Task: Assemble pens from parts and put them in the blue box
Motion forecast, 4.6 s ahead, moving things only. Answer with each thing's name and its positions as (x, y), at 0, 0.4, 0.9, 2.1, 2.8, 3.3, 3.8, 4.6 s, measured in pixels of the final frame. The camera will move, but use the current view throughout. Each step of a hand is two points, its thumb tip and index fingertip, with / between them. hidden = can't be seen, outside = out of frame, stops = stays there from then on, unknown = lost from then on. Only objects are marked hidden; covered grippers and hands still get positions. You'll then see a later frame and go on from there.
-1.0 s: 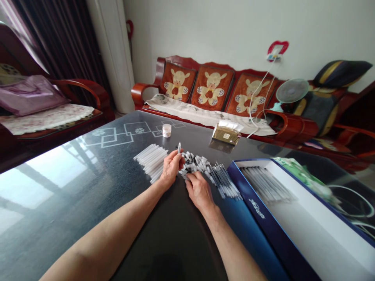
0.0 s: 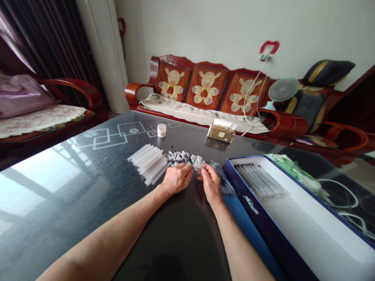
translucent white pen: (190, 168) (192, 170) (192, 171) (193, 173) (195, 172) (194, 172) (200, 173) (199, 176)
translucent pen cap: (200, 168) (199, 170) (198, 170) (198, 173) (199, 172) (202, 173) (205, 174) (202, 177)
left hand: (192, 171)/(193, 169) (192, 173)/(193, 175) (192, 173)/(191, 177) (190, 173)/(191, 176) (192, 174)/(191, 178) (191, 174)/(191, 177) (197, 176)/(195, 177) (195, 178)/(192, 184)
right hand: (203, 169)/(200, 165) (204, 169)/(201, 166) (202, 168)/(201, 165) (199, 167)/(201, 170) (202, 167)/(201, 168) (201, 166)/(199, 169) (203, 173)/(204, 168) (204, 176)/(202, 174)

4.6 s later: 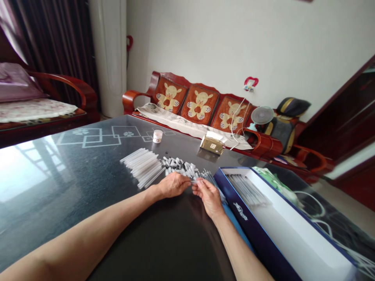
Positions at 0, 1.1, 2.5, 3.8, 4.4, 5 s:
translucent white pen: (193, 182) (238, 189) hidden hidden hidden hidden
translucent white pen barrel: hidden hidden (162, 164) (189, 170) stops
black ink refill: hidden hidden (210, 173) (201, 172) (206, 170) (198, 170)
left hand: (190, 183)/(186, 189) (177, 164)/(182, 159) (163, 167)/(165, 166) (191, 172)/(193, 165) (194, 173)/(194, 170) (193, 173)/(192, 172)
right hand: (198, 181)/(196, 180) (248, 194)/(248, 197) (215, 175)/(212, 171) (207, 169)/(209, 164) (210, 167)/(207, 168) (208, 167)/(210, 168)

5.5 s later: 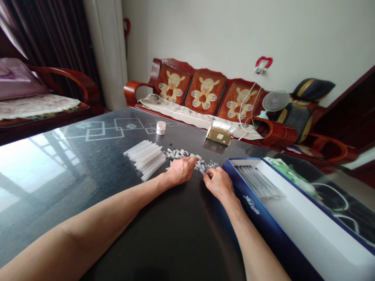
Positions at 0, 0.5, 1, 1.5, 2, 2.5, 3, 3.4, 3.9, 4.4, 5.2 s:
translucent white pen barrel: (193, 160) (185, 151) (177, 142) (175, 142) (177, 143) (190, 155) stops
small black pen end plug: hidden hidden hidden hidden (186, 158) (197, 153) (194, 155) (193, 155) hidden hidden hidden
right hand: (207, 173)/(206, 173) (208, 177)/(206, 177) (208, 171)/(204, 169) (192, 157)/(188, 155) (188, 157)/(185, 156) (199, 154)/(198, 153) (195, 157)/(196, 156) (194, 158)/(194, 156) (199, 155)/(196, 165) (198, 156)/(196, 166) (196, 158)/(195, 165)

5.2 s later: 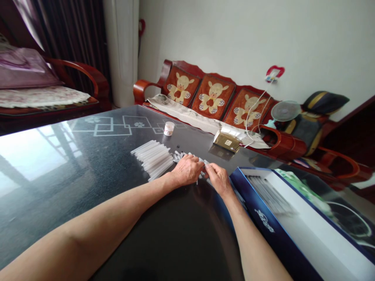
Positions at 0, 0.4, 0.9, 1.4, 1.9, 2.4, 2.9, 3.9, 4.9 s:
translucent white pen barrel: (202, 162) (202, 162) (195, 153) (194, 155) (202, 162) (201, 162) (201, 162) (202, 162) (269, 171)
translucent pen cap: hidden hidden (196, 179) (197, 175) (210, 162) (208, 162) (207, 161) (205, 163) (288, 179)
left hand: (202, 168)/(200, 169) (203, 167)/(202, 167) (197, 150)/(198, 153) (195, 155)/(199, 154) (202, 165)/(201, 172) (202, 166)/(200, 173) (201, 165)/(200, 174) (195, 170)/(197, 171) (199, 165)/(206, 156)
right hand: (207, 164)/(204, 171) (206, 163)/(203, 171) (199, 164)/(195, 171) (197, 177)/(195, 175) (212, 161)/(214, 160) (211, 160)/(213, 160) (210, 160)/(210, 158) (206, 160)/(208, 163) (282, 180)/(278, 179)

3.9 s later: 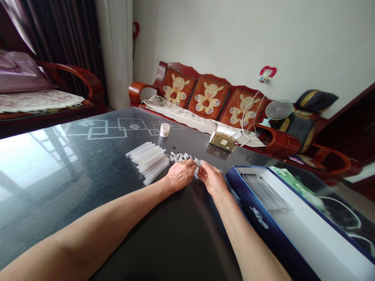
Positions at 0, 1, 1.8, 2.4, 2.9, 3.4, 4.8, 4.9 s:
translucent white pen barrel: (197, 162) (262, 168) hidden hidden hidden hidden hidden hidden
translucent pen cap: (200, 163) (280, 176) hidden hidden hidden hidden hidden hidden
translucent white pen barrel: hidden hidden hidden hidden (168, 161) (195, 166) (189, 164) (190, 164)
left hand: (191, 170)/(192, 171) (194, 165)/(201, 155) (182, 149)/(186, 144) (164, 166)/(161, 164) (170, 165)/(168, 164) (194, 165)/(195, 157) (193, 169)/(196, 166) (193, 169)/(196, 166)
right hand: (201, 160)/(203, 163) (275, 177)/(271, 176) (283, 185)/(280, 187) (198, 180)/(192, 179) (198, 179)/(192, 178) (203, 178)/(197, 174) (212, 178)/(207, 174) (208, 176)/(205, 172)

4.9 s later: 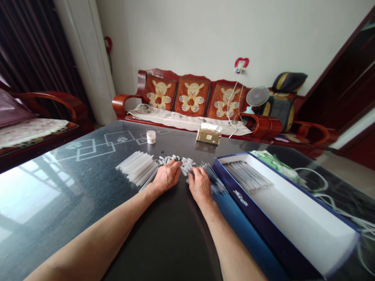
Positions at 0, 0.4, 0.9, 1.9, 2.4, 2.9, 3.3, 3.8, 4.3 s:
translucent white pen barrel: (176, 164) (179, 167) (180, 167) (182, 166) (184, 170) (185, 170) (187, 170) (158, 150) (151, 146)
black ink refill: hidden hidden (207, 173) (196, 166) (199, 167) (191, 169) (192, 170) hidden hidden
left hand: (179, 168)/(182, 165) (183, 170)/(185, 164) (183, 170)/(185, 165) (184, 168)/(186, 164) (186, 171)/(188, 167) (186, 171)/(185, 172) (185, 175)/(191, 167) (160, 152)/(163, 144) (152, 151)/(156, 144)
right hand: (193, 172)/(191, 169) (210, 176)/(206, 172) (210, 176)/(207, 173) (206, 161)/(203, 161) (200, 164)/(197, 165) (200, 163)/(200, 163) (199, 165)/(200, 166) (195, 169)/(194, 166) (163, 163)/(162, 165)

